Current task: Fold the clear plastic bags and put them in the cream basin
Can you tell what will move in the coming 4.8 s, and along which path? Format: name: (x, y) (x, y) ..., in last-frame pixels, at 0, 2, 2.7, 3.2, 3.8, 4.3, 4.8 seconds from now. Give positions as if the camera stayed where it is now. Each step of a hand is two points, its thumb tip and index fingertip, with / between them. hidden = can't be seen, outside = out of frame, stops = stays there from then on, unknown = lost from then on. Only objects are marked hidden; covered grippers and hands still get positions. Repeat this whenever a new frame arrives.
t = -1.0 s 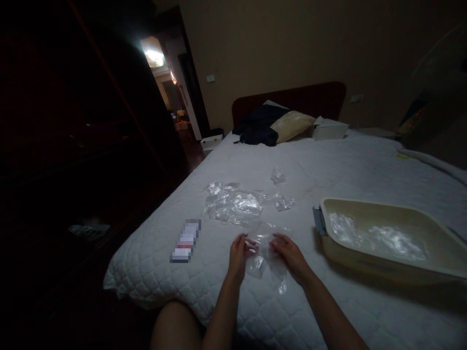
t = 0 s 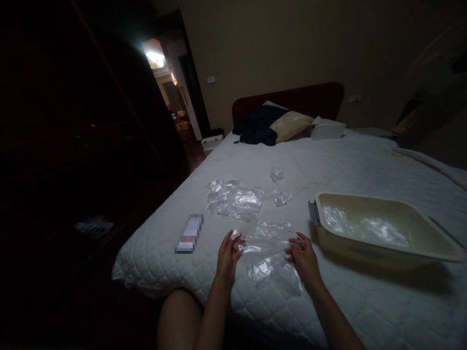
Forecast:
clear plastic bag: (268, 255) (268, 252) (276, 247) (274, 243) (273, 244) (267, 243) (263, 239)
right hand: (291, 243)/(297, 233) (292, 246)/(289, 242) (258, 264)/(255, 255) (260, 262)/(255, 252) (261, 265)/(259, 262) (262, 257)/(260, 256) (261, 248)/(259, 246)

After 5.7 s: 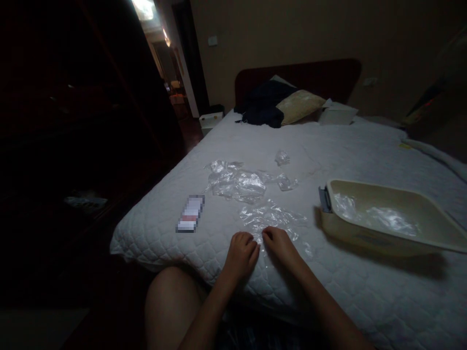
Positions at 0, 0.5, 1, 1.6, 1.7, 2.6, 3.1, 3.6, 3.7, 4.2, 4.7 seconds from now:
clear plastic bag: (270, 224) (280, 238) (268, 231) (281, 240) (279, 239) (276, 241) (277, 241) (273, 240) (274, 240) (277, 244) (275, 244)
left hand: (258, 247)/(260, 247) (271, 238)/(273, 236) (302, 226)/(301, 225) (281, 214)/(282, 216) (276, 216)/(274, 216) (270, 211)/(271, 215) (251, 212)/(251, 216) (249, 219)/(247, 223) (252, 218)/(250, 220) (255, 217)/(254, 220) (254, 221)/(254, 219)
right hand: (264, 234)/(259, 237) (305, 218)/(302, 215) (313, 220)/(308, 217) (311, 221)/(307, 218) (311, 220)/(307, 218) (283, 213)/(280, 213) (294, 216)/(294, 213) (288, 219)/(289, 219) (288, 222)/(290, 222) (295, 220)/(295, 223) (292, 218)/(290, 218)

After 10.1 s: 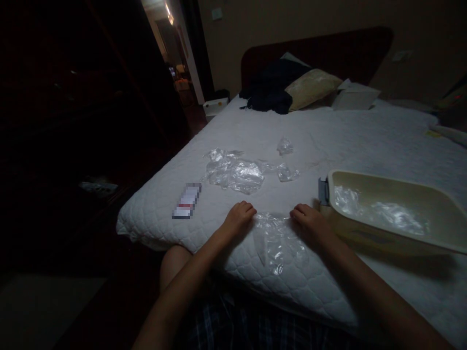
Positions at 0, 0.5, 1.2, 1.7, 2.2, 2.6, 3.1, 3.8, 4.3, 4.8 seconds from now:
left hand: (252, 219)/(255, 219) (250, 230)/(255, 229) (251, 242)/(257, 234) (248, 243)/(256, 233) (244, 226)/(243, 215) (242, 229)/(246, 218) (254, 227)/(252, 211) (256, 227)/(257, 219) (256, 236)/(260, 236) (256, 241)/(259, 240)
right hand: (296, 219)/(294, 221) (299, 230)/(292, 228) (282, 222)/(279, 224) (282, 218)/(282, 224) (293, 220)/(292, 216) (289, 228)/(289, 219) (291, 218)/(294, 217) (294, 220)/(294, 218) (308, 231)/(301, 230) (289, 230)/(287, 230)

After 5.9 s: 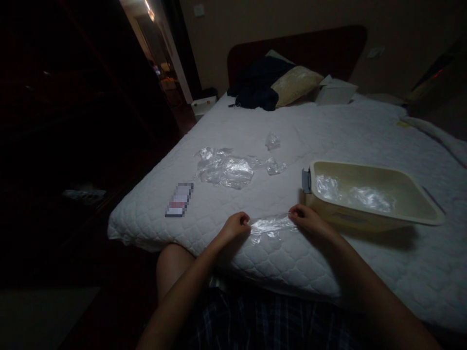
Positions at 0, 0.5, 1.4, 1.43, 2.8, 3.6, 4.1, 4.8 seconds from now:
clear plastic bag: (269, 227) (268, 222) (261, 235) (262, 235) (259, 229) (259, 227) (258, 218) (257, 208)
left hand: (248, 228)/(249, 223) (248, 225)/(249, 218) (251, 255)/(259, 242) (251, 256)/(259, 242) (245, 229)/(249, 227) (249, 240)/(258, 235) (252, 226)/(255, 221) (253, 211)/(252, 217)
right hand: (289, 216)/(290, 215) (288, 213)/(289, 212) (266, 227)/(262, 230) (267, 227)/(263, 230) (268, 218)/(263, 215) (274, 233)/(263, 227) (267, 224)/(262, 222) (267, 208)/(264, 204)

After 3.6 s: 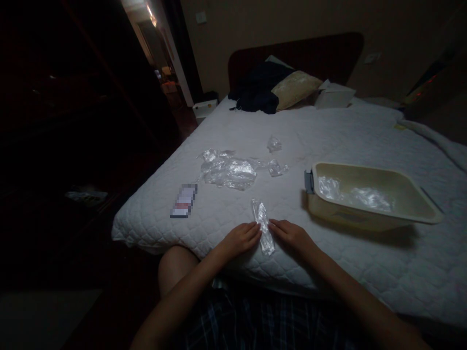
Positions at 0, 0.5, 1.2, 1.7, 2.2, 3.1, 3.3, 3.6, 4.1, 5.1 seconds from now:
clear plastic bag: (263, 227) (262, 219) (260, 209) (256, 211) (259, 211) (257, 215) (258, 216) (264, 212) (265, 213) (257, 214)
left hand: (254, 240)/(262, 235) (256, 227)/(259, 222) (257, 212)/(256, 217) (246, 208)/(246, 211) (253, 218)/(258, 213) (253, 208)/(250, 212) (255, 210)/(252, 212) (254, 212)/(249, 205) (242, 209)/(246, 211) (253, 212)/(251, 211)
right hand: (278, 233)/(267, 227) (271, 225)/(266, 222) (271, 208)/(268, 205) (264, 206)/(260, 204) (264, 208)/(261, 206) (267, 207)/(263, 209) (262, 212)/(262, 212) (269, 207)/(268, 207) (271, 207)/(269, 207) (263, 210)/(261, 204)

